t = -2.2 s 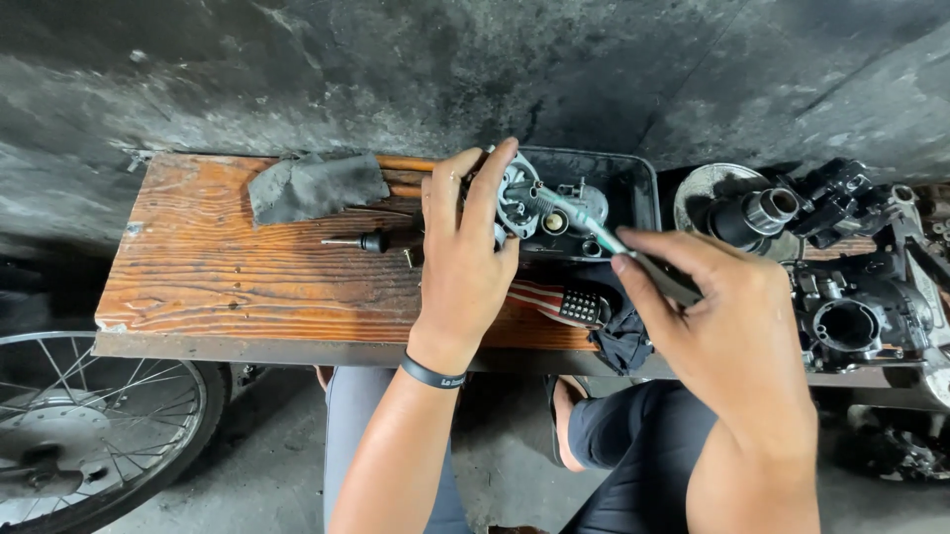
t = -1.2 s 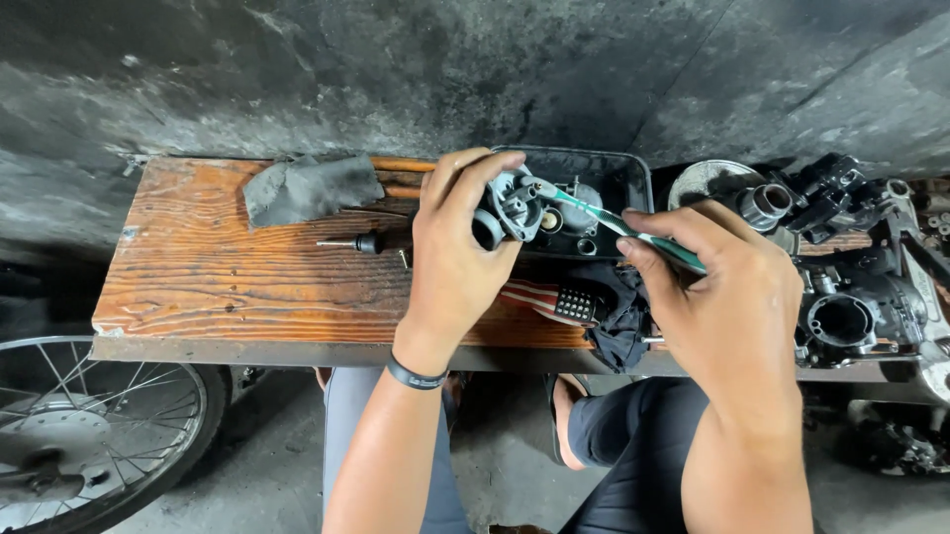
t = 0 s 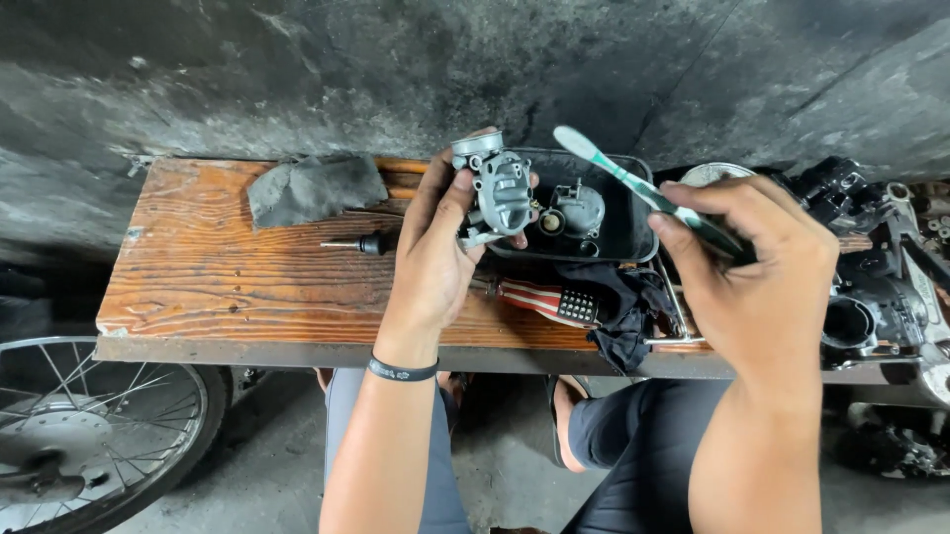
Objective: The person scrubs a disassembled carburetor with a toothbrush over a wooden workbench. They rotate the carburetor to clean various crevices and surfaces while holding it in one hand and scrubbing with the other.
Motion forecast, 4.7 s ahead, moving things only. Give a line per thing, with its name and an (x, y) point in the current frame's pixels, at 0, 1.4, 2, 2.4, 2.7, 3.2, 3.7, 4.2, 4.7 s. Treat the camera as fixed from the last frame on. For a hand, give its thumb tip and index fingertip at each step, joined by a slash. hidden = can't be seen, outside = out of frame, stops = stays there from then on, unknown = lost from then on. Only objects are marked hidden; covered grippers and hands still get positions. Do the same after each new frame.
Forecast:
silver carburetor body: (494, 187) (475, 173) (498, 180) (488, 174) (484, 172) (485, 175) (490, 175) (497, 181) (505, 183)
green and white toothbrush: (653, 196) (664, 218) (609, 243) (607, 242) (606, 193) (597, 198) (603, 188) (591, 212) (604, 205)
left hand: (462, 177)/(485, 148) (451, 171)/(456, 120) (492, 186)/(479, 124) (484, 183)/(465, 123) (464, 174)/(445, 144) (465, 177)/(449, 161) (464, 176)/(458, 183) (474, 179)/(466, 181) (489, 185)/(474, 165)
right hand: (655, 208)/(664, 196) (670, 234)/(675, 214) (621, 267)/(613, 245) (619, 269)/(615, 242) (618, 221)/(631, 213) (607, 229)/(625, 219) (612, 212)/(628, 208) (604, 235)/(617, 231) (613, 234)/(629, 226)

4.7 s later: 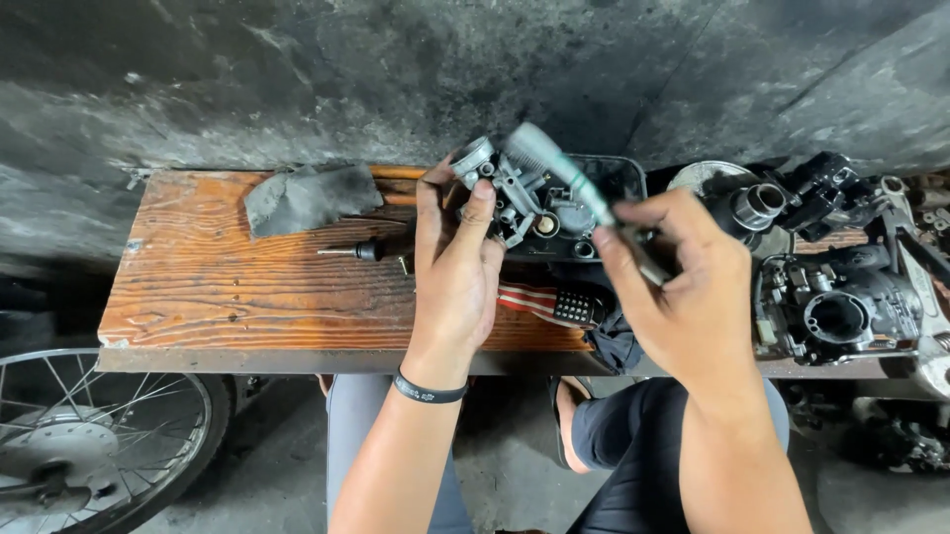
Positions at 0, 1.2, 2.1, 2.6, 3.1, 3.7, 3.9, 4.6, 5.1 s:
silver carburetor body: (496, 187) (487, 188) (514, 196) (506, 194) (497, 191) (507, 194) (508, 195) (497, 199) (534, 220)
green and white toothbrush: (594, 206) (587, 205) (586, 234) (606, 224) (660, 191) (629, 213) (645, 196) (618, 231) (635, 222)
left hand: (480, 189)/(465, 170) (504, 196)/(450, 182) (527, 214)/(499, 167) (515, 213)/(489, 163) (506, 205)/(467, 144) (519, 210)/(493, 148) (521, 210)/(492, 151) (508, 212)/(497, 161) (507, 229)/(548, 190)
right hand: (603, 234)/(619, 226) (595, 232)/(617, 230) (592, 252)/(598, 235) (613, 244)/(624, 225) (668, 203)/(682, 193) (625, 228)/(639, 209) (641, 208)/(661, 204) (617, 248)/(630, 233) (645, 226)/(654, 213)

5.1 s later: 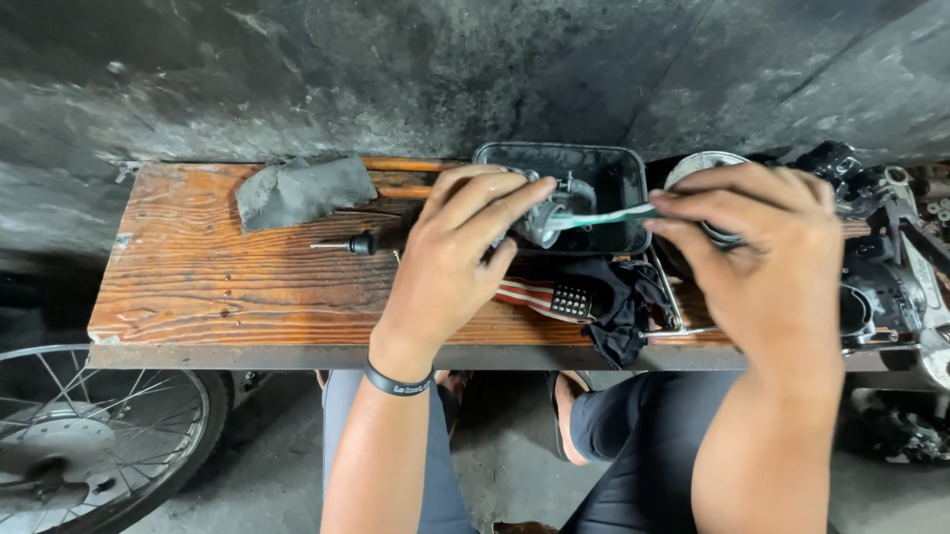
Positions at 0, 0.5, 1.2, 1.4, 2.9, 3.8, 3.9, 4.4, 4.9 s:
silver carburetor body: (531, 212) (536, 213) (501, 184) (512, 191) (521, 226) (464, 171) (467, 176) (486, 173) (483, 167)
green and white toothbrush: (635, 214) (632, 217) (612, 231) (624, 219) (627, 200) (550, 232) (549, 232) (605, 182) (594, 218)
left hand: (504, 221)/(546, 181) (507, 219)/(550, 183) (476, 189)/(517, 186) (483, 197)/(524, 183) (489, 200)/(511, 178) (447, 175)/(443, 149) (455, 182)/(447, 142) (471, 185)/(464, 138) (497, 197)/(454, 133)
right hand: (645, 218)/(654, 204) (637, 223)/(641, 213) (623, 252)/(616, 225) (634, 237)/(629, 210) (632, 215)/(638, 196) (561, 247)/(556, 227) (563, 246)/(556, 230) (620, 218)/(624, 189) (616, 243)/(607, 223)

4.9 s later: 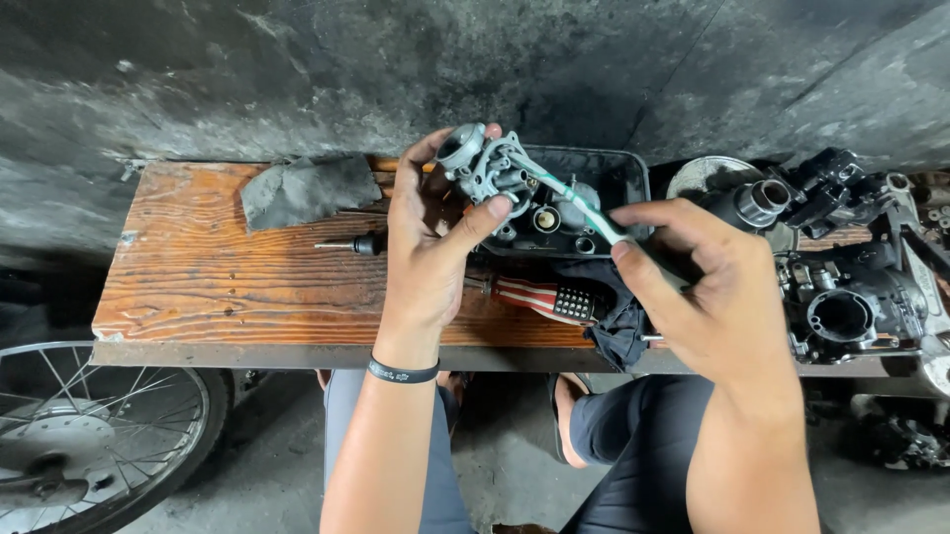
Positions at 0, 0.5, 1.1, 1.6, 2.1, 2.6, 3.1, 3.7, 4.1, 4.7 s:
silver carburetor body: (487, 169) (488, 178) (467, 181) (472, 180) (476, 181) (474, 183) (463, 182) (465, 183) (461, 179) (482, 174)
green and white toothbrush: (597, 221) (646, 190) (591, 234) (611, 191) (569, 211) (563, 212) (575, 211) (568, 235) (593, 202) (567, 217)
left hand: (500, 199)/(457, 135) (495, 195)/(459, 139) (490, 191)/(430, 166) (498, 192)/(434, 165) (508, 197)/(444, 166) (522, 202)/(439, 172) (508, 192)/(426, 182) (508, 200)/(427, 181) (504, 195)/(427, 175) (522, 208)/(462, 150)
right hand: (618, 245)/(609, 226) (656, 219)/(661, 200) (607, 268)/(602, 241) (623, 225)/(634, 204) (588, 243)/(594, 223) (578, 245)/(588, 227) (587, 246)/(596, 229) (586, 273)/(593, 266) (601, 231)/(614, 218) (579, 232)/(578, 214)

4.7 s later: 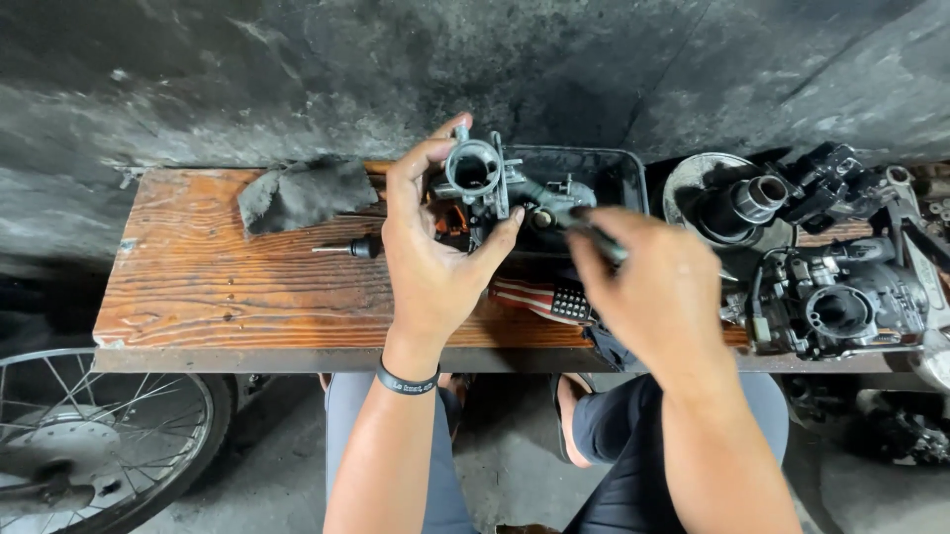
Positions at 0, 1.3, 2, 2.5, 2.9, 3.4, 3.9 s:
green and white toothbrush: (564, 217) (649, 194) (657, 185) (646, 208) (607, 214) (615, 199) (549, 231)
right hand: (577, 231)/(576, 213) (672, 214)/(666, 206) (677, 208)/(678, 196) (661, 220)/(659, 210) (627, 240)/(623, 212) (626, 224)/(631, 201) (559, 241)/(559, 238)

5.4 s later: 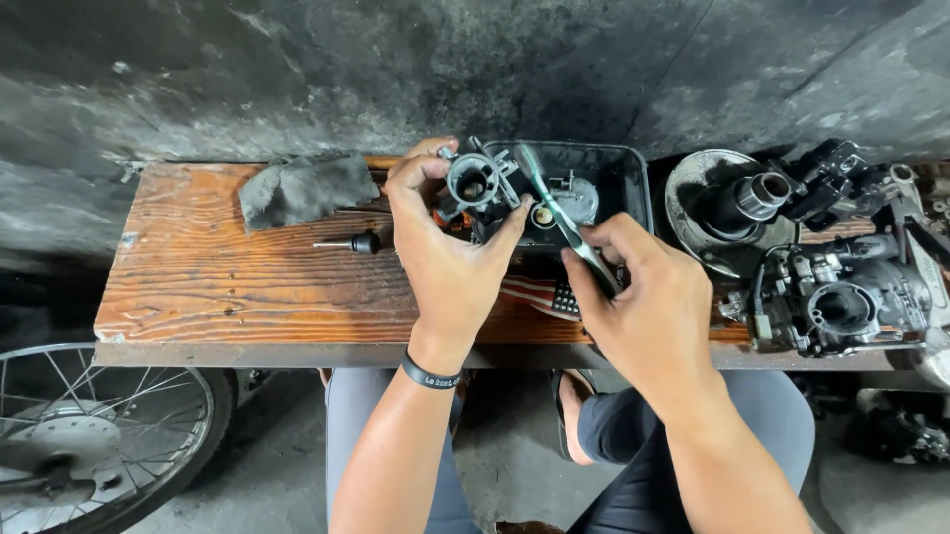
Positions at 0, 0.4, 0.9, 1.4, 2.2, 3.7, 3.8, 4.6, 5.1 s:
silver carburetor body: (479, 184) (474, 187) (468, 187) (476, 191) (490, 177) (522, 186) (527, 188) (516, 187) (510, 179)
green and white toothbrush: (566, 224) (551, 229) (555, 218) (563, 224) (603, 201) (621, 200) (612, 197) (622, 173) (615, 195)
left hand: (524, 199)/(446, 171) (516, 203)/(442, 176) (513, 197)/(434, 183) (515, 202)/(442, 188) (474, 188)/(472, 125) (545, 217)/(513, 143) (550, 225)/(518, 146) (488, 189)/(492, 133) (478, 179)/(486, 125)
right hand: (570, 252)/(587, 252) (559, 271)/(581, 270) (563, 264)/(579, 255) (566, 252)/(577, 252) (615, 233)/(623, 221) (636, 236)/(638, 222) (625, 224)/(636, 224) (636, 203)/(645, 194) (629, 222)/(632, 216)

